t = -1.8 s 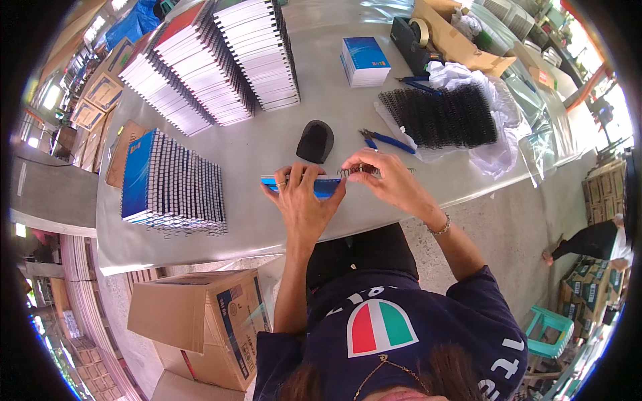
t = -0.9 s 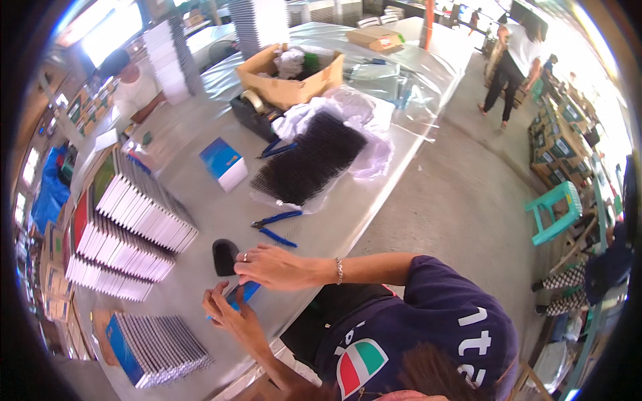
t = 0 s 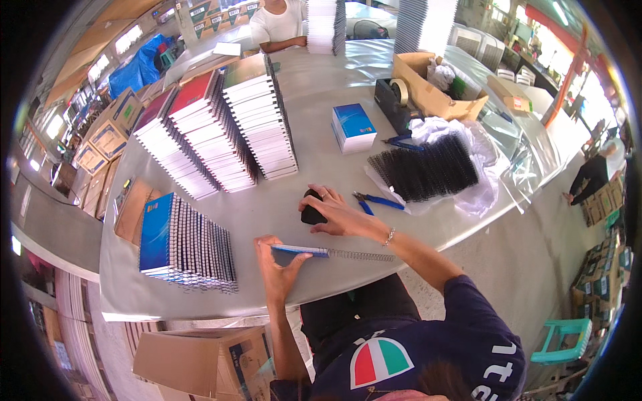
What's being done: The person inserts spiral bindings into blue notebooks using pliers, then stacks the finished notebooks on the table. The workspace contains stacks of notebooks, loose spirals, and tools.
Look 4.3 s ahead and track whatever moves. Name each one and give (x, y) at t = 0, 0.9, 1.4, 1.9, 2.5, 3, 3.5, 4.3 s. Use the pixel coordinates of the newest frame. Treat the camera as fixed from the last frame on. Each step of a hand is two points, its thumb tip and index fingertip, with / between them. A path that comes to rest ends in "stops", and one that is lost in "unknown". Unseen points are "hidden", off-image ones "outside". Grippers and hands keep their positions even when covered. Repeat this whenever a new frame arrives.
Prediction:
black spiral coil: (353, 255) (356, 257) (356, 257) (355, 257) (359, 256) (359, 255) (346, 258) (332, 256)
black rounded rubber pad: (313, 208) (317, 214) (316, 214) (316, 214) (317, 214) (342, 231) (337, 232) (335, 248)
right hand: (312, 235)/(302, 208) (315, 236)/(304, 213) (313, 236)/(303, 213) (314, 235)/(303, 212) (323, 240)/(304, 209) (371, 234)/(330, 226) (343, 259)/(338, 239) (362, 264)/(339, 254)

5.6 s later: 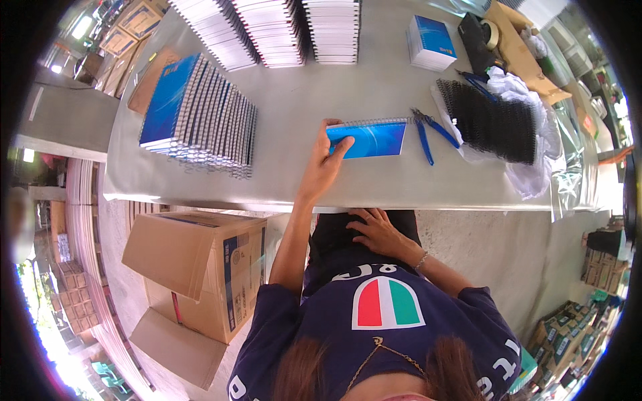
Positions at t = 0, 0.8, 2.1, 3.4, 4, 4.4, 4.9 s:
small blue notebook: (367, 139) (371, 146) (351, 144) (349, 144) (346, 136) (367, 118) (360, 116)
black spiral coil: (371, 121) (387, 140) (358, 131) (358, 131) (350, 123) (378, 107) (366, 105)
black rounded rubber pad: hidden (382, 118) (376, 88) stops
blue-handled pliers: (427, 129) (427, 129) (417, 127) (445, 158) (426, 148) (390, 155) (355, 164)
left hand: (352, 137)/(342, 130) (355, 143)/(342, 120) (325, 134)/(323, 127) (323, 136)/(320, 127) (322, 131)/(316, 122) (344, 125)/(347, 112) (326, 132)/(334, 108)
right hand: (357, 242)/(351, 227) (378, 112)/(364, 105) (386, 143)/(421, 114) (452, 141)/(407, 128) (407, 151)/(387, 132) (362, 178)/(392, 137) (336, 185)/(368, 135)

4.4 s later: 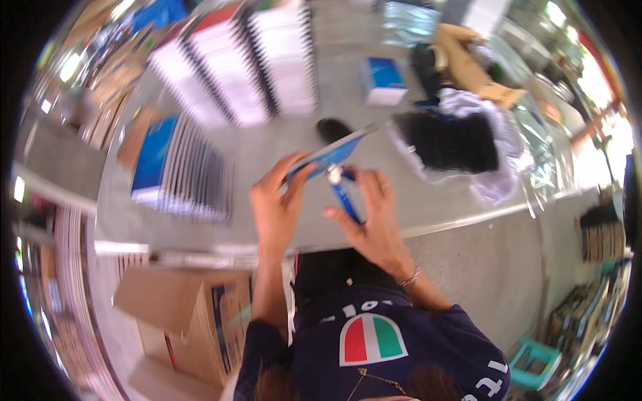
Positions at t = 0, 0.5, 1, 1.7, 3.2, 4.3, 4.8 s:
small blue notebook: (324, 159) (319, 158) (307, 158) (134, 140) (158, 144) stops
small blue notebook: (386, 74) (386, 74) (386, 74) (386, 74) (386, 74) (365, 71) (322, 181)
black spiral coil: (332, 147) (321, 147) (311, 148) (105, 133) (136, 147) hidden hidden
blue-handled pliers: (342, 186) (310, 198) (318, 206) (364, 165) (365, 166) (373, 168) (373, 168)
left hand: (304, 169)/(306, 157) (289, 177)/(294, 154) (287, 183)/(291, 155) (99, 166)/(99, 161) (184, 165)/(135, 137) (307, 152)/(289, 124) (305, 183)/(306, 169)
right hand: (326, 213)/(348, 172) (304, 222)/(325, 174) (309, 230)/(317, 202) (359, 175)/(371, 152) (360, 174)/(371, 152) (378, 95)/(382, 85) (459, 150)/(476, 140)

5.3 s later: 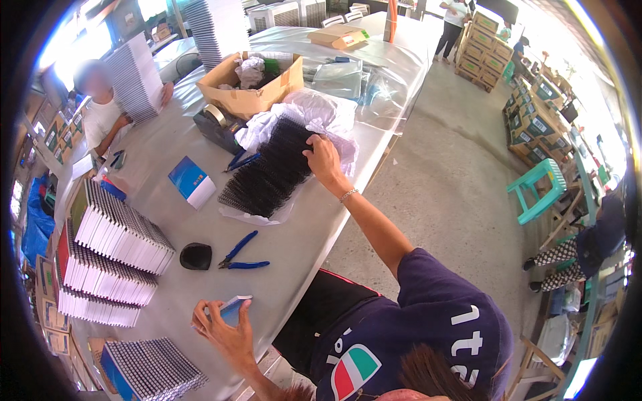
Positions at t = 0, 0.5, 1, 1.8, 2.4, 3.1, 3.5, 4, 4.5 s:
black spiral coil: hidden hidden (307, 125) (306, 121) (310, 112) (264, 265) (265, 269) (265, 265) (257, 261)
left hand: (242, 303)/(220, 308) (241, 297)/(224, 309) (239, 299)/(225, 306) (239, 298)/(224, 304) (239, 298)/(225, 304) (237, 301)/(226, 298) (234, 301)/(225, 298) (230, 300)/(220, 290) (229, 298)/(204, 295)
right hand: (306, 152)/(309, 141) (310, 140)/(313, 135) (313, 130)/(316, 129) (321, 122)/(324, 117) (327, 110)/(320, 106) (239, 292)/(237, 289) (241, 299)/(240, 294) (238, 296)/(234, 288) (242, 292)/(240, 285)

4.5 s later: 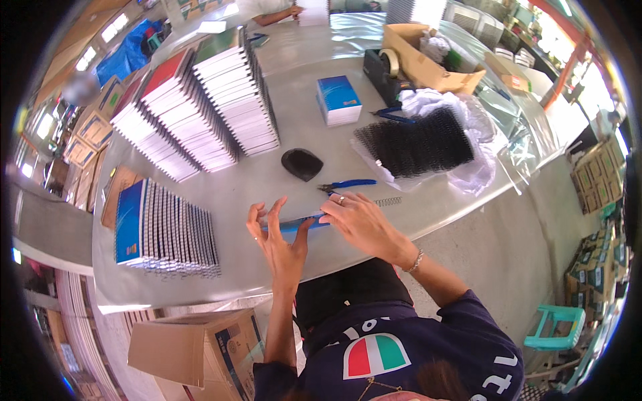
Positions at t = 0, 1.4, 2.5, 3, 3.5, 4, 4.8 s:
black spiral coil: (361, 207) (346, 219) (323, 225) (318, 225) (316, 219) (322, 214) (325, 214)
black rounded rubber pad: (302, 164) (323, 187) (323, 207) (306, 203) (285, 207) (292, 170) (290, 200)
left hand: (309, 220)/(291, 201) (316, 224)/(272, 208) (301, 226)/(268, 210) (295, 225)/(253, 194) (284, 221)/(253, 192) (277, 220)/(263, 200) (279, 222)/(271, 203)
right hand: (327, 223)/(328, 215) (342, 180)/(309, 178) (322, 222)/(312, 202) (308, 219)/(301, 199) (284, 214)/(282, 199) (293, 163)/(281, 164) (293, 200)/(299, 200)

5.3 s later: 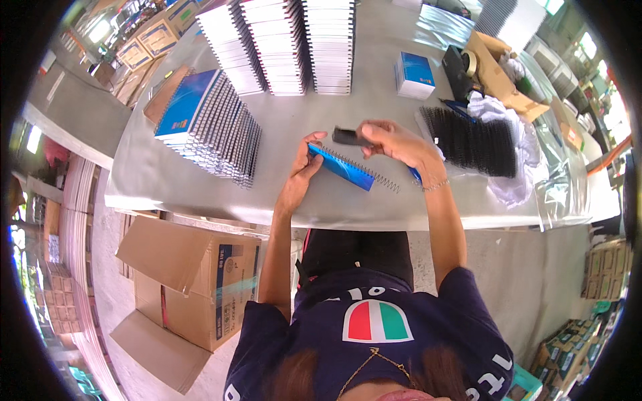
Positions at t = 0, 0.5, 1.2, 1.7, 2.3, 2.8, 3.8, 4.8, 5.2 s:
small blue notebook: (342, 167) (343, 165) (350, 158) (354, 157) (347, 155) (349, 153) (223, 86) (193, 100) (191, 105)
black spiral coil: (356, 166) (353, 160) (356, 141) (357, 142) (351, 143) (351, 142) (203, 66) (207, 95) (206, 102)
black rounded rubber pad: (351, 137) (337, 139) (352, 134) stops
blue-handled pliers: (414, 172) (414, 172) (414, 153) (371, 165) (349, 179) (340, 186) (400, 147) stops
left hand: (321, 154)/(322, 133) (324, 152)/(322, 127) (330, 151)/(328, 150) (337, 157)/(331, 154) (329, 161)/(327, 152) (321, 169)/(325, 157) (189, 107)/(180, 105) (216, 65)/(227, 72) (227, 82)/(224, 78)
right hand: (349, 137)/(352, 146) (337, 143)/(346, 146) (412, 165)/(424, 144) (363, 180)/(378, 154) (349, 198)/(359, 164) (343, 204)/(351, 171) (402, 153)/(409, 135) (399, 157)/(403, 140) (399, 157)/(403, 140)

